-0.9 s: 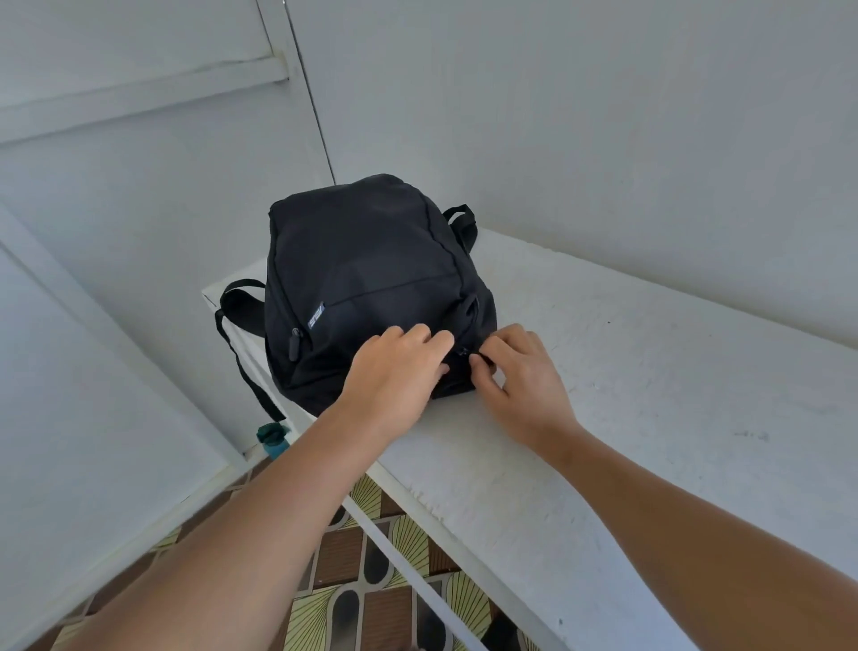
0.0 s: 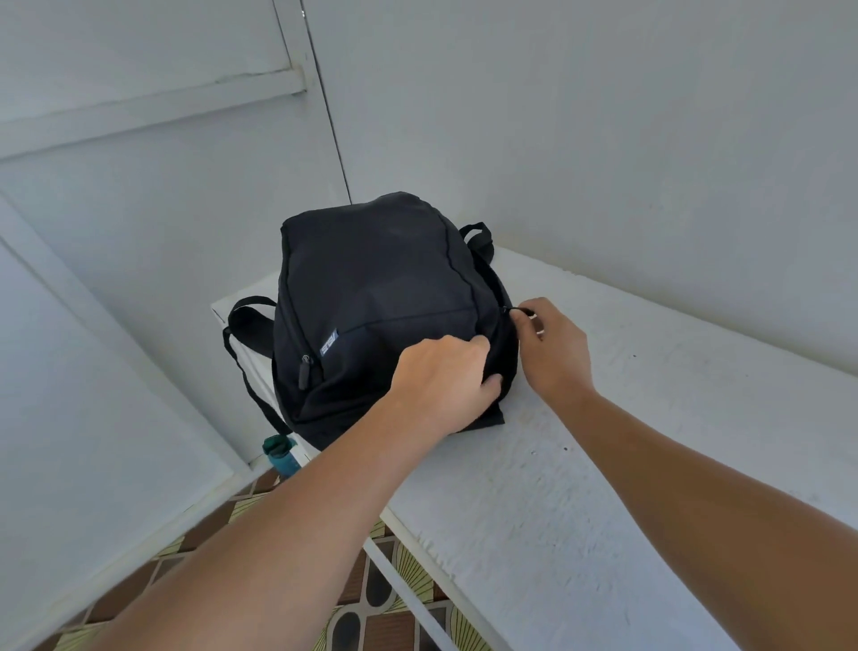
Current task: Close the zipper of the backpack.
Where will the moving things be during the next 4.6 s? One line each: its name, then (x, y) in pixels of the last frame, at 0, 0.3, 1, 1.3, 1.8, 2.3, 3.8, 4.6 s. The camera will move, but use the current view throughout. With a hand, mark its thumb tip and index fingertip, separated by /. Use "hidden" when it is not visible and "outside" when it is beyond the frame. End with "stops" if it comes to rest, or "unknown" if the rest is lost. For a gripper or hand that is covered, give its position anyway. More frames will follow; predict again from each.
black backpack: (389, 309) (391, 313) (390, 321) (391, 327) (409, 332) (574, 399) (566, 386) (589, 204)
left hand: (485, 364)/(463, 369) (477, 367)/(467, 378) (459, 357)/(441, 365) (266, 327)/(245, 336) (334, 366)/(331, 390) (594, 498)/(567, 525) (659, 222)/(642, 230) (540, 49)/(517, 68)
right hand: (520, 310)/(515, 319) (514, 278)/(511, 289) (489, 251)/(500, 267) (473, 283)/(496, 301) (520, 297)/(522, 317) (720, 329)/(713, 332) (734, 496)/(704, 576) outside

